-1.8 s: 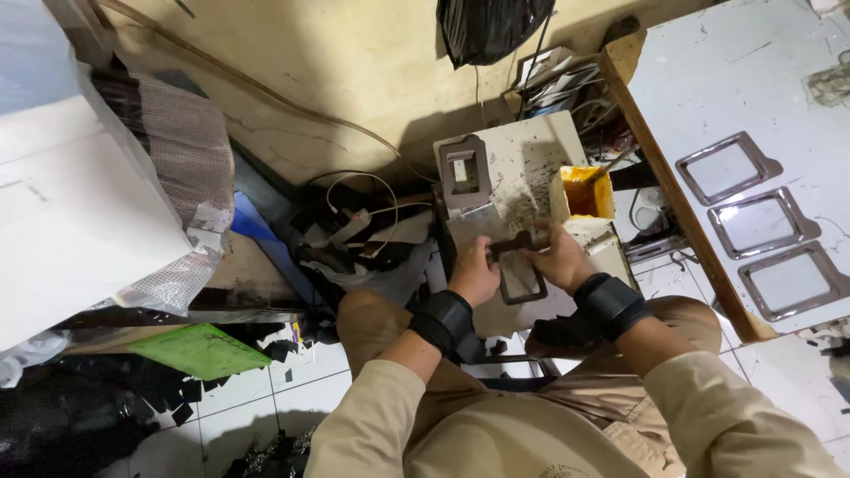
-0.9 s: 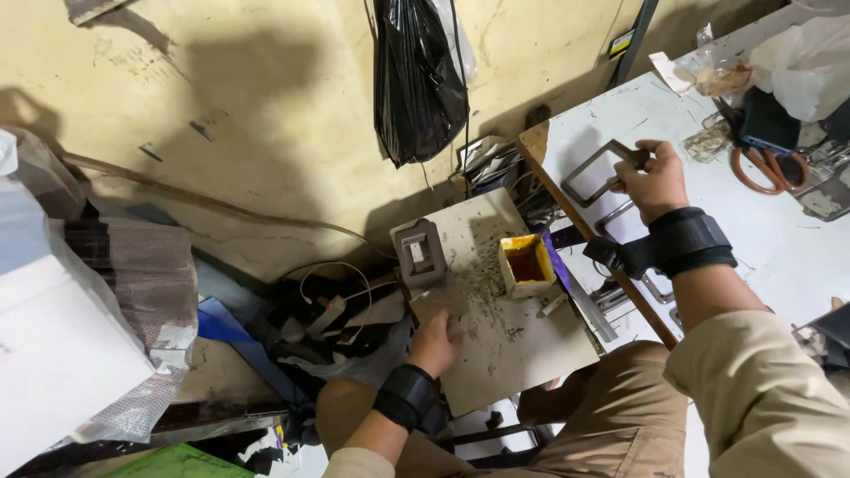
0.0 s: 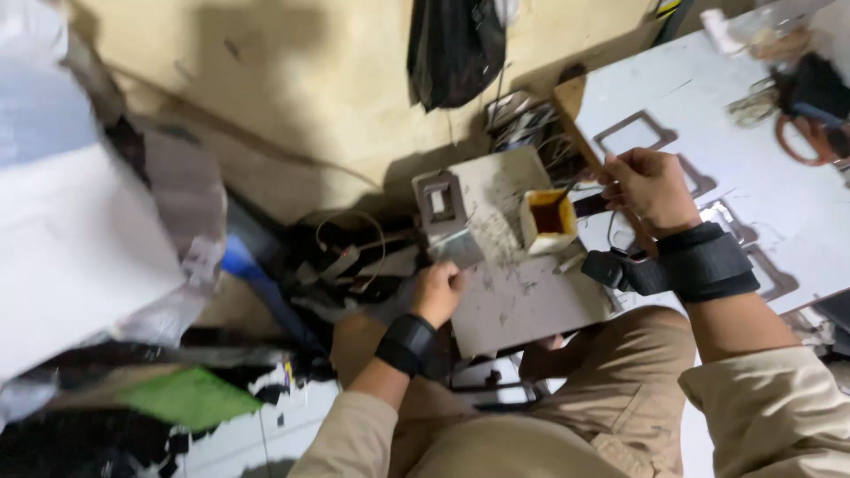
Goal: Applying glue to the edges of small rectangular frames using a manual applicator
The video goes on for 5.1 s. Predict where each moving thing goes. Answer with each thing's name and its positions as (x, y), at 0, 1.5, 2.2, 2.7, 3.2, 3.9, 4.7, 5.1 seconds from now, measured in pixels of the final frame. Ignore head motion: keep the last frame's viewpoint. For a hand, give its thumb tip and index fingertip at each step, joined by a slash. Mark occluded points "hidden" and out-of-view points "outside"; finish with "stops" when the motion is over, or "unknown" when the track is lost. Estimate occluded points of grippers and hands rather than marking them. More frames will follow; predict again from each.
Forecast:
brown rectangular frame: (440, 200) (440, 200) (446, 203) (445, 203) (491, 262) (497, 296) (496, 301) (494, 304)
small white glue applicator: (571, 263) hidden hidden hidden (558, 257) (554, 214) stops
left hand: (461, 276)/(456, 282) (448, 248)/(442, 230) (449, 241)/(447, 232) (449, 239)/(446, 232) (494, 293)/(498, 287) (483, 307)/(476, 284) (481, 301)/(465, 301) (474, 290)/(471, 282)
right hand: (609, 160)/(608, 173) (553, 270)/(550, 261) (574, 258)/(572, 264) (573, 262)/(571, 275) (558, 267)/(552, 254) (557, 218)/(554, 208) (551, 221)/(549, 210) (560, 212)/(557, 203)

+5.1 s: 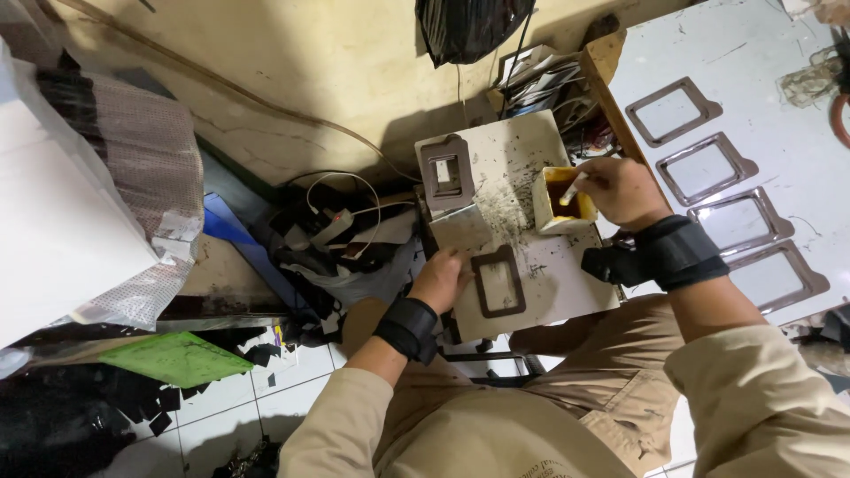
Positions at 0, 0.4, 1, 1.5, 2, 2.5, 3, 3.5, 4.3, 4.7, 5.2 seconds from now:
small white glue applicator: (572, 189) (521, 237) (487, 244) (488, 245) (490, 261) (492, 282) (529, 234) (575, 186) (534, 231) (478, 251) (478, 255)
left hand: (476, 264)/(473, 255) (480, 267)/(476, 247) (478, 264)/(474, 249) (473, 260)/(471, 246) (471, 249)/(469, 257) (477, 249)/(474, 248) (478, 252)/(479, 242) (525, 244)/(535, 243) (465, 261)/(466, 264) (466, 263)/(466, 254) (465, 260)/(465, 255)
right hand: (576, 184)/(574, 173) (526, 233)/(518, 219) (491, 246)/(491, 233) (489, 247)/(490, 236) (492, 265)/(489, 256) (495, 284)/(492, 277) (534, 243)/(530, 229) (582, 188)/(580, 178) (549, 223)/(538, 220) (485, 256)/(481, 247) (484, 257)/(481, 247)

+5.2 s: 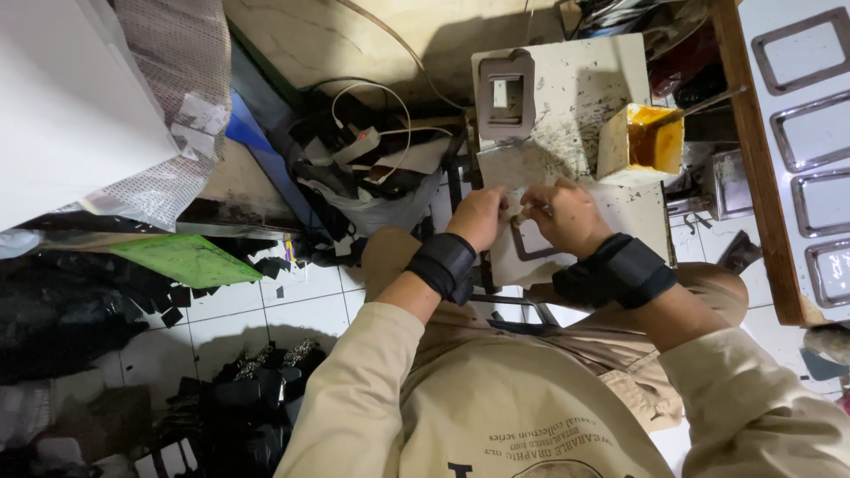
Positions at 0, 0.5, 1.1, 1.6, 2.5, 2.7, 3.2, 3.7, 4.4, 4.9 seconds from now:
brown rectangular frame: (539, 234) (538, 233) (563, 218) (567, 209) (548, 238) (545, 236) (547, 232) stops
small white glue applicator: (521, 210) (526, 234) (559, 230) (566, 222) (648, 146) (643, 150) (654, 169) (543, 190) (539, 191) (539, 217)
left hand: (504, 213)/(505, 208) (505, 216)/(501, 207) (503, 214)/(500, 206) (538, 225)/(539, 230) (525, 200)/(536, 203) (512, 204)/(521, 202) (528, 243)/(511, 191) (537, 255)/(515, 199) (538, 262)/(519, 213) (540, 261)/(516, 210)
right hand: (526, 213)/(525, 202) (526, 236)/(525, 227) (562, 231)/(557, 225) (569, 225)/(568, 214) (652, 154)/(655, 141) (647, 155)/(650, 142) (667, 164)/(659, 163) (547, 195)/(548, 181) (542, 191)/(542, 179) (542, 218)/(541, 206)

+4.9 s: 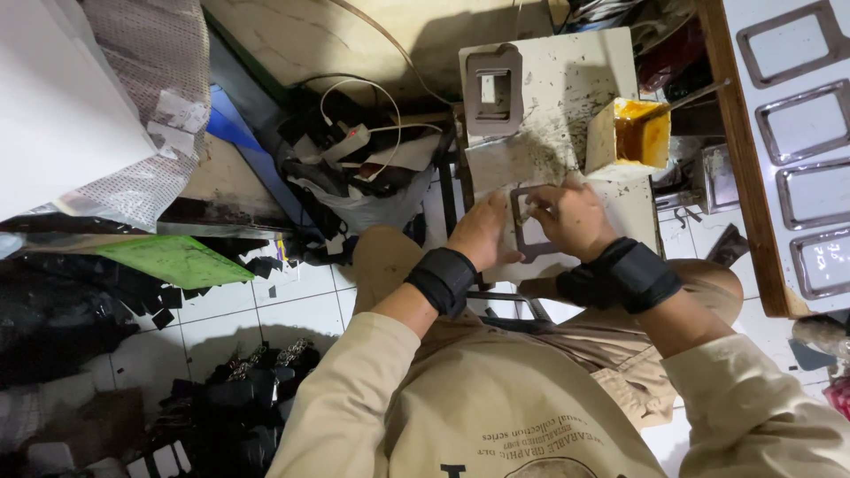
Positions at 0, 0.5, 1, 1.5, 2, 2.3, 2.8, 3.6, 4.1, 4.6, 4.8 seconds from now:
small white glue applicator: (529, 211) (528, 236) (532, 226) (519, 233) (543, 223) (561, 216) (594, 202) (657, 168) (643, 136) (624, 142) (633, 141)
left hand: (530, 256)/(505, 204) (524, 258)/(504, 218) (513, 249)/(503, 221) (514, 254)/(500, 226) (517, 250)/(498, 229) (515, 249)/(497, 234) (514, 250)/(507, 232) (496, 169)/(487, 164) (484, 175)/(477, 147) (489, 164)/(490, 159) (473, 195)/(479, 179)
right hand: (532, 212)/(530, 200) (535, 234)/(528, 227) (545, 229)/(537, 218) (531, 230)/(522, 227) (542, 234)/(538, 239) (556, 233)/(546, 236) (603, 205)/(598, 196) (673, 176)/(677, 158) (649, 143)/(656, 129) (625, 147)/(627, 134) (642, 141)/(642, 126)

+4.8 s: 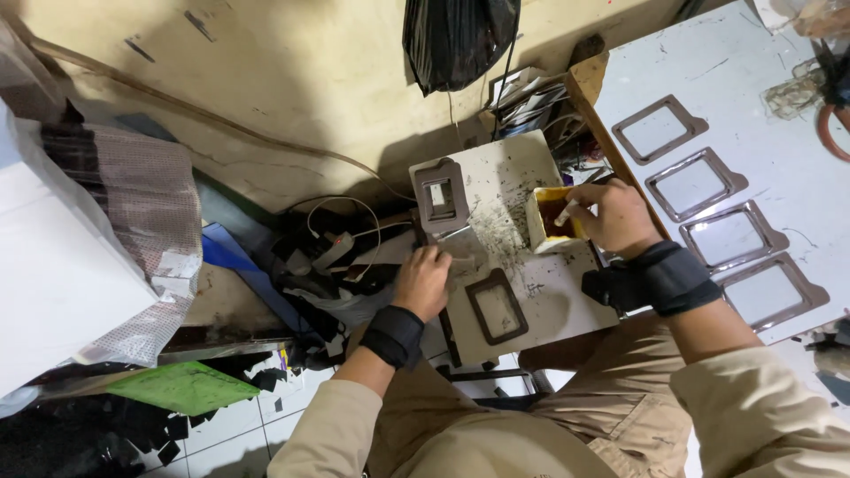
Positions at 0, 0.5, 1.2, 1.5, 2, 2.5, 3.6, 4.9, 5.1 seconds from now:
small white glue applicator: (564, 214) (568, 231) (564, 223) (530, 238) (509, 247) (515, 258) (522, 230) (563, 214) (555, 212)
clear plastic sheet: hidden hidden (460, 250) (460, 262) (486, 272) (483, 267) (481, 257) (450, 241) (451, 246)
left hand: (441, 279)/(444, 264) (446, 261)/(461, 237) (463, 265)/(454, 272) (474, 286)/(476, 289) (489, 298)/(499, 285) (480, 288)/(492, 277) (483, 266)/(477, 240) (456, 249)/(432, 234) (455, 258)/(431, 229)
right hand: (572, 212)/(569, 200) (575, 226)/(567, 223) (573, 222)/(567, 210) (544, 242)/(536, 214) (525, 256)/(513, 228) (528, 267)/(518, 244) (538, 235)/(536, 226) (571, 217)/(567, 202) (565, 217)/(560, 205)

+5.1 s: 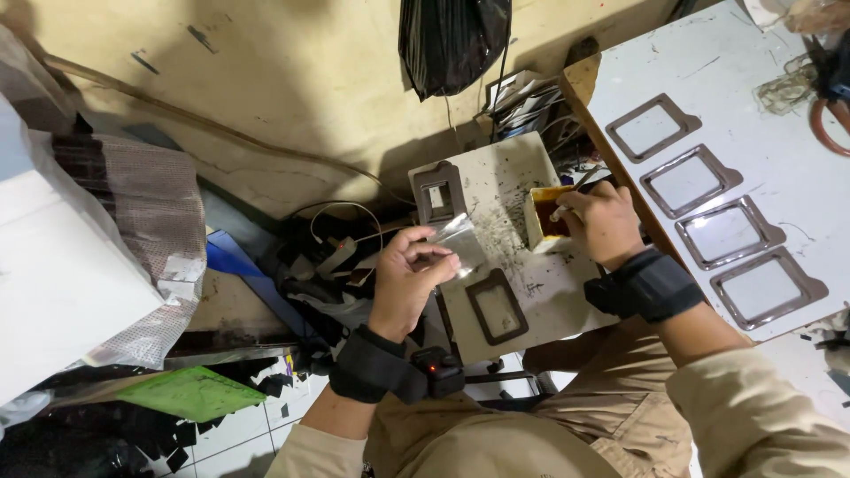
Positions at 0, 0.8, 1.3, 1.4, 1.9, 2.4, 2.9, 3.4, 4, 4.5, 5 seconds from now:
small white glue applicator: (558, 212) (564, 221) (506, 232) (505, 234) (519, 248) (550, 231) (530, 221) (525, 248) (525, 265) (578, 277) hidden
clear plastic sheet: (454, 248) (485, 259) (492, 262) (491, 265) (486, 262) (488, 248) (489, 250) (485, 252) (480, 242) (470, 247) (453, 252)
left hand: (459, 260)/(434, 232) (483, 287)/(485, 258) (488, 292)/(489, 250) (488, 293)/(497, 259) (482, 282)/(490, 253) (481, 269)/(476, 243) (483, 265)/(476, 243) (483, 261)/(475, 238) (478, 252)/(467, 234) (467, 251)/(455, 233) (450, 255)/(431, 240)
right hand: (568, 217)/(563, 206) (573, 222)/(565, 210) (516, 243)/(508, 219) (515, 244)/(507, 219) (530, 256)/(520, 237) (563, 240)/(557, 212) (542, 232)/(542, 207) (536, 258)/(532, 237) (534, 272)/(531, 253) (587, 295)/(580, 281) (596, 252)/(599, 251)

